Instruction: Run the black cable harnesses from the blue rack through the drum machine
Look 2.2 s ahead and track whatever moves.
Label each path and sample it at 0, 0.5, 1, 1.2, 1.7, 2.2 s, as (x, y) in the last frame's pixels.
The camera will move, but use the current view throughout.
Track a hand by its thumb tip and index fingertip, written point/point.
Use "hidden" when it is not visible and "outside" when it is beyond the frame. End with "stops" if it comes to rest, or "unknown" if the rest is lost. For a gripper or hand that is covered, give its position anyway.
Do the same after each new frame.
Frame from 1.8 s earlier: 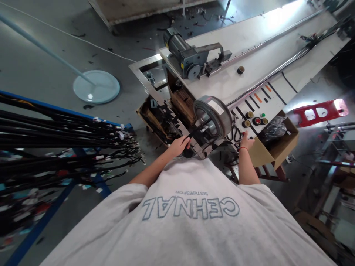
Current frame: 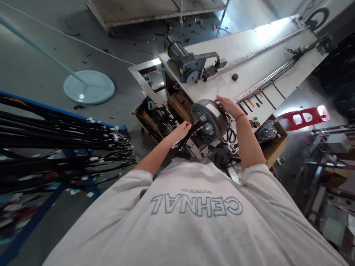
black scissors: (230, 133) (228, 131) (227, 129) (225, 132) (196, 135) (227, 134)
left hand: (193, 125)/(193, 128) (195, 128)/(196, 131) (202, 132)/(195, 132) (197, 124)/(190, 123) (190, 118)/(183, 116) (190, 124)/(181, 130)
right hand: (216, 96)/(214, 103) (229, 110)/(215, 119) (224, 127)/(222, 128) (225, 138)/(227, 136) (195, 128)/(192, 145) (227, 133)/(228, 139)

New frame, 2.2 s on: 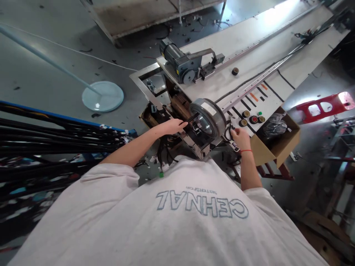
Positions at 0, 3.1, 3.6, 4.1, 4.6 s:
black cable harness with connectors: (230, 93) (169, 178) outside hidden hidden
left hand: (189, 124)/(181, 131) (147, 186)/(163, 195) unknown

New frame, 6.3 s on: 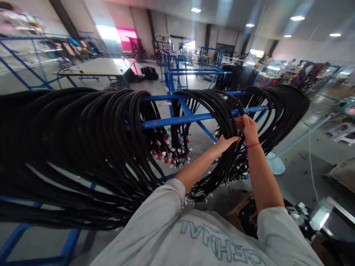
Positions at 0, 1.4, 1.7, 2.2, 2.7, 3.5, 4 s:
black cable harness with connectors: hidden (220, 165) (297, 259) (269, 254) outside outside outside
left hand: (241, 136)/(239, 140) (235, 135)/(237, 140) (311, 263)/outside (256, 236)/(239, 227) (307, 265)/(288, 254) outside (289, 257)/(281, 250)
right hand: (248, 111)/(241, 118) (233, 244)/(240, 244) (328, 251)/(315, 239) outside unknown

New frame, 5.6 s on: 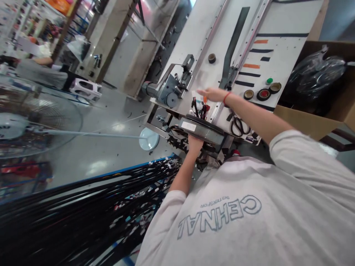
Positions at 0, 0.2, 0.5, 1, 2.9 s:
black cable harness with connectors: hidden hidden hidden (200, 117) (196, 152)
sliding clamp carriage with long dark handle: (229, 63) (226, 69) (216, 91) (217, 91) (212, 91)
right hand: (193, 93)/(201, 99) (204, 74)/(211, 73) (208, 83)/(214, 86) (209, 86)/(208, 88) (252, 115)/(274, 112)

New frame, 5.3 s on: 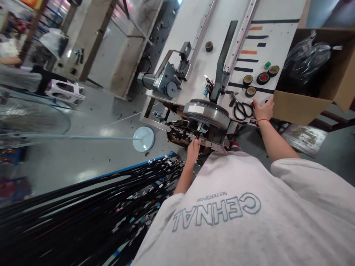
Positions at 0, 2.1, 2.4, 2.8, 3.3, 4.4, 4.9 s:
black cable harness with connectors: (199, 130) (199, 140) (200, 138) (202, 133) (201, 133) (202, 136) (201, 132)
left hand: (197, 139)/(199, 146) (196, 163)/(194, 170) (198, 157)/(197, 164) (201, 145)/(200, 153) (203, 142)/(203, 148) (197, 132)/(201, 134) (203, 135)/(202, 132)
right hand: (255, 100)/(273, 95) (255, 100)/(271, 96) (255, 100)/(271, 96) (255, 101)/(272, 96) (254, 101)/(271, 96) (201, 93)/(206, 97) (220, 93)/(213, 110)

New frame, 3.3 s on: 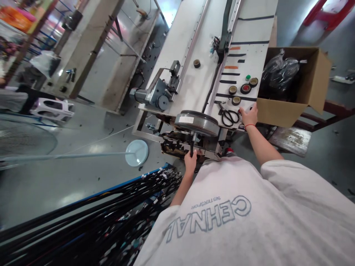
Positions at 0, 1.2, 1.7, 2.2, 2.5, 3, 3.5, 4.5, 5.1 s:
black cable harness with connectors: (193, 142) (194, 144) (193, 140) (196, 136) (181, 130) (180, 130) (183, 138) (196, 139) (194, 140)
black scissors: (227, 115) (227, 115) (227, 115) (227, 115) (228, 118) (213, 161) (220, 159) (225, 115) (225, 115)
left hand: (196, 151)/(197, 157) (190, 141)/(194, 143) (195, 143)/(194, 141) (200, 136)/(198, 140) (185, 131)/(181, 132) (183, 132)/(182, 131) (187, 138)/(184, 142) (199, 139)/(200, 140) (198, 138)/(198, 142)
right hand: (240, 108)/(255, 103) (189, 104)/(195, 107) (207, 103)/(203, 119) unknown

